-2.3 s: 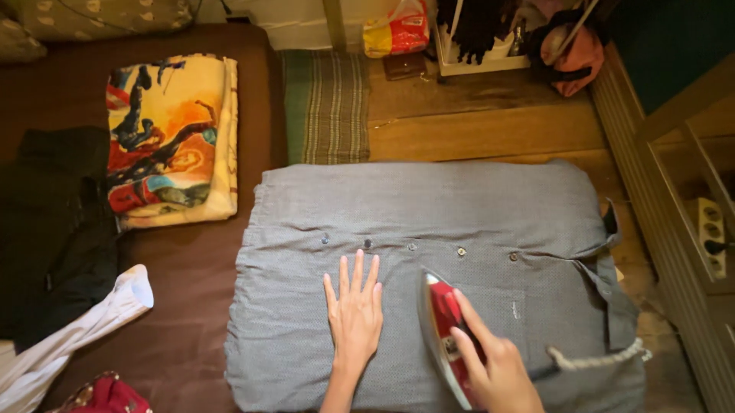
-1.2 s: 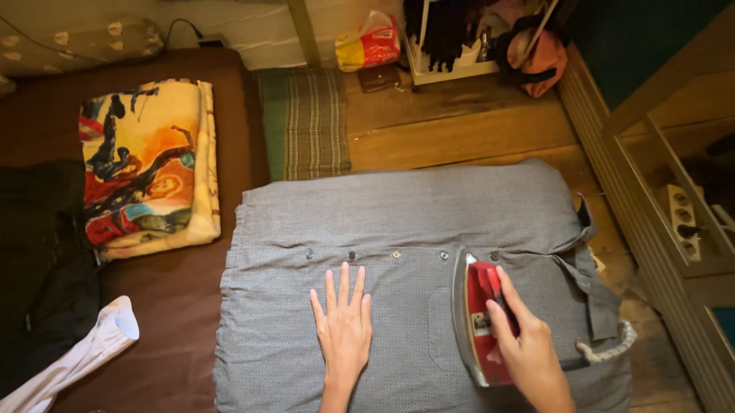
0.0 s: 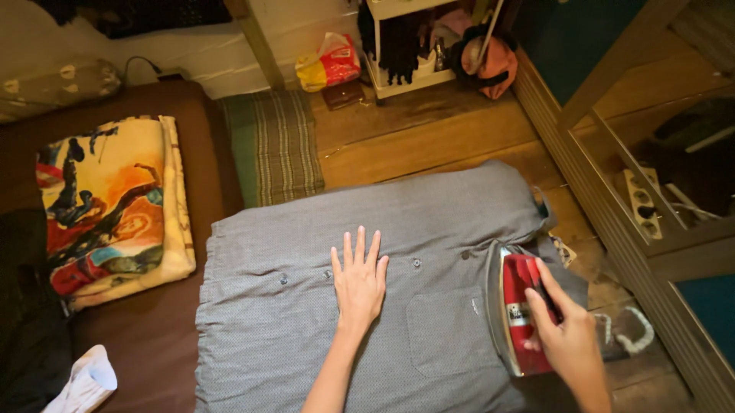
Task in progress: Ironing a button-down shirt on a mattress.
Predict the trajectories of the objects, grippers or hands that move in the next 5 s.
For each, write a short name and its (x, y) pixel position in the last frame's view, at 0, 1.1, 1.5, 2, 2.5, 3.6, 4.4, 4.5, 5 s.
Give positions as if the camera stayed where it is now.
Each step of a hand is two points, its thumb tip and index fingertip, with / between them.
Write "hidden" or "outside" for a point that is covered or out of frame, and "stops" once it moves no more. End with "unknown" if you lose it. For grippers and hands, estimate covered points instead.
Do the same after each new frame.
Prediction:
red clothes iron: (523, 311) (508, 244) (495, 204) (498, 298) (463, 307) (430, 333) (417, 334) (418, 352) (388, 337)
left hand: (387, 258)/(376, 232) (384, 257)/(377, 232) (380, 255)/(372, 231) (382, 255)/(374, 230) (382, 256)/(376, 231) (349, 254)/(341, 231) (329, 257)/(326, 235) (324, 263)/(324, 238) (312, 271)/(320, 238)
right hand: (529, 296)/(539, 262) (508, 219)/(508, 191) (492, 178)/(491, 151) (507, 285)/(510, 247) (464, 294)/(468, 257) (430, 322)/(427, 283) (418, 328)/(410, 290) (420, 345)/(406, 308) (385, 326)/(378, 288)

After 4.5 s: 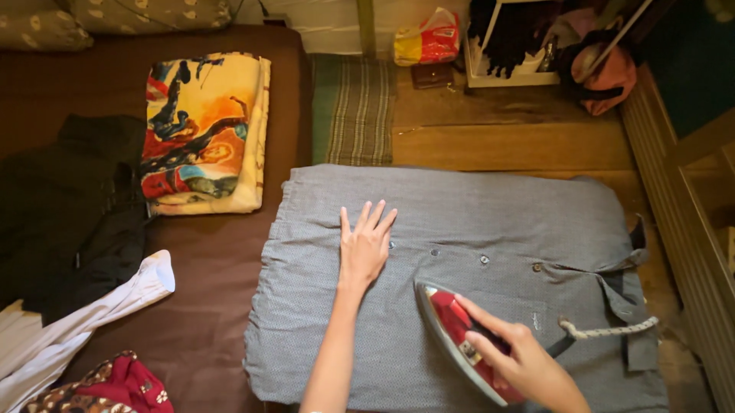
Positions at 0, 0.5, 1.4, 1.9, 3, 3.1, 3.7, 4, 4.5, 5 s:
red clothes iron: (467, 342) (442, 319) (454, 351) (464, 336) (519, 365) (526, 355) (544, 369) (551, 346) (583, 353) (586, 373)
left hand: (386, 231)/(392, 207) (373, 236)/(390, 206) (381, 225)/(379, 201) (402, 230)/(397, 206) (410, 233)/(405, 207) (410, 233)/(405, 207) (423, 244)/(417, 215) (422, 241)/(416, 212) (524, 337)/(527, 292) (526, 338)/(527, 292)
right hand: (472, 336)/(464, 297) (442, 307)/(442, 269) (457, 350)/(449, 308) (464, 330)/(463, 290) (525, 362)/(536, 320) (531, 348)/(547, 310) (551, 363)/(567, 325) (557, 334)/(570, 298) (597, 340)/(616, 307) (598, 363)/(617, 329)

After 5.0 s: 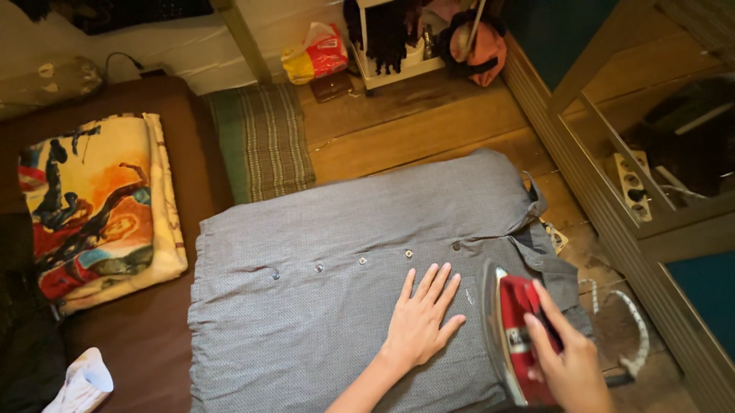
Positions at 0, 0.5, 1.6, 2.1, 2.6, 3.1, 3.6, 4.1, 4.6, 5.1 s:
red clothes iron: (521, 335) (539, 347) (504, 252) (474, 201) (424, 192) (405, 198) (389, 205) (382, 217) (368, 223) (353, 220)
left hand: (465, 320)/(455, 276) (458, 312)/(445, 268) (388, 267)/(376, 243) (346, 227)/(334, 206) (342, 231)/(329, 208) (309, 229)/(294, 207) (306, 229)/(293, 212) (301, 240)/(290, 217) (283, 249)/(271, 226) (268, 260)/(257, 240)
right hand: (527, 322)/(536, 285) (543, 335)/(551, 296) (501, 226)/(504, 200) (468, 180)/(466, 152) (410, 173)/(403, 152) (381, 177)/(409, 170) (367, 192)/(397, 180) (361, 210)/(391, 195) (348, 220)/(378, 201) (326, 208)/(359, 196)

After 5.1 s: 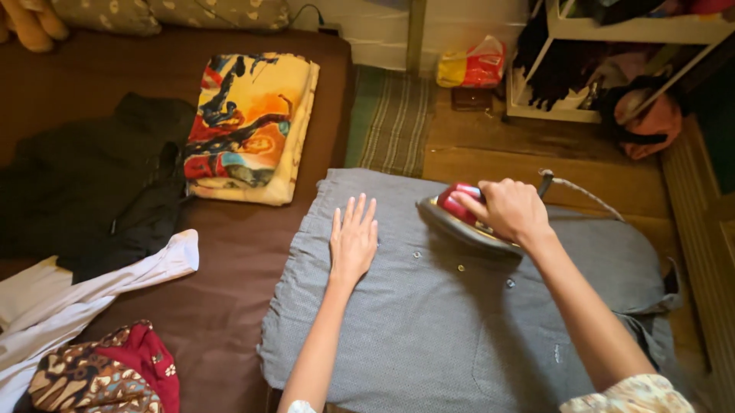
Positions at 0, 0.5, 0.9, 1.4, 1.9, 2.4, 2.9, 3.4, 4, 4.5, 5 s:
red clothes iron: (473, 221) (463, 214) (450, 218) (450, 210) (441, 210) (424, 204) (413, 207) (437, 205) (487, 217) (526, 221) (569, 239)
left hand: (374, 222)/(372, 200) (371, 224)/(364, 202) (368, 219)/(356, 195) (364, 219)/(353, 197) (360, 215)/(350, 197) (355, 217)/(342, 195) (353, 221)/(337, 198) (354, 220)/(337, 197) (411, 199)/(400, 178) (420, 204)/(414, 180) (420, 206)/(414, 181)
right hand: (456, 199)/(487, 202) (447, 189)/(470, 190) (434, 194)/(462, 192) (440, 197)/(442, 180) (429, 192)/(432, 174) (410, 181)/(418, 172) (401, 181)/(412, 172) (425, 186)/(442, 179) (474, 200)/(495, 194) (518, 204)/(539, 197) (569, 229)/(584, 219)

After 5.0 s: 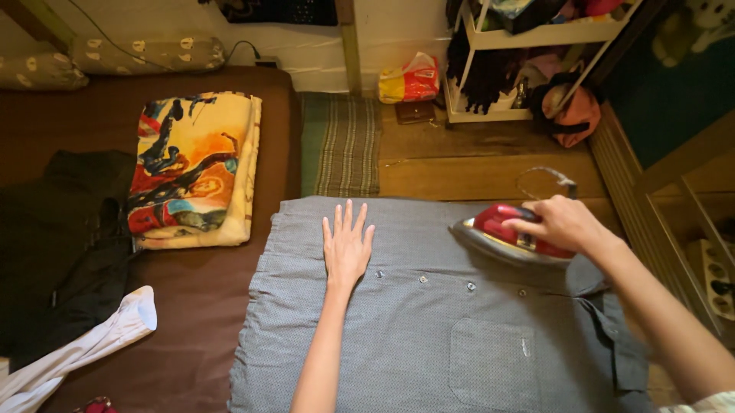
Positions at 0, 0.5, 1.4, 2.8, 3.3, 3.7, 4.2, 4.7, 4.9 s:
red clothes iron: (513, 236) (527, 236) (504, 221) (440, 233) (479, 231) (512, 227) (495, 365) (463, 335) (467, 366)
left hand: (372, 228)/(363, 204) (372, 228)/(362, 204) (371, 227)/(361, 203) (357, 241)/(348, 215) stops
right hand: (510, 227)/(523, 215) (521, 228)/(545, 222) (485, 209)/(511, 200) (423, 228)/(452, 216) (494, 234)/(479, 209) (516, 226)/(539, 216) (504, 360)/(504, 346) (470, 335)/(486, 287) (475, 369)/(480, 317)

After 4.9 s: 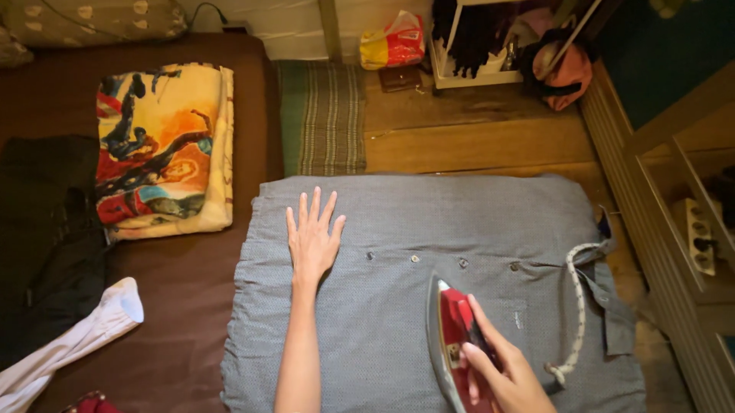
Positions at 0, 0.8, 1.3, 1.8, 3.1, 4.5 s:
red clothes iron: (461, 348) (504, 351) (506, 340) (509, 349) (453, 357) (451, 368)
left hand: (345, 219)/(334, 194) (413, 245)/(410, 214) (412, 244)/(408, 212) (412, 242)/(410, 211) (385, 235)/(385, 213) (338, 221)/(336, 199)
right hand: (468, 351)/(473, 299) (515, 351)/(528, 309) (516, 335)/(527, 293) (521, 353)/(529, 309) (464, 362)/(454, 320) (467, 390)/(450, 352)

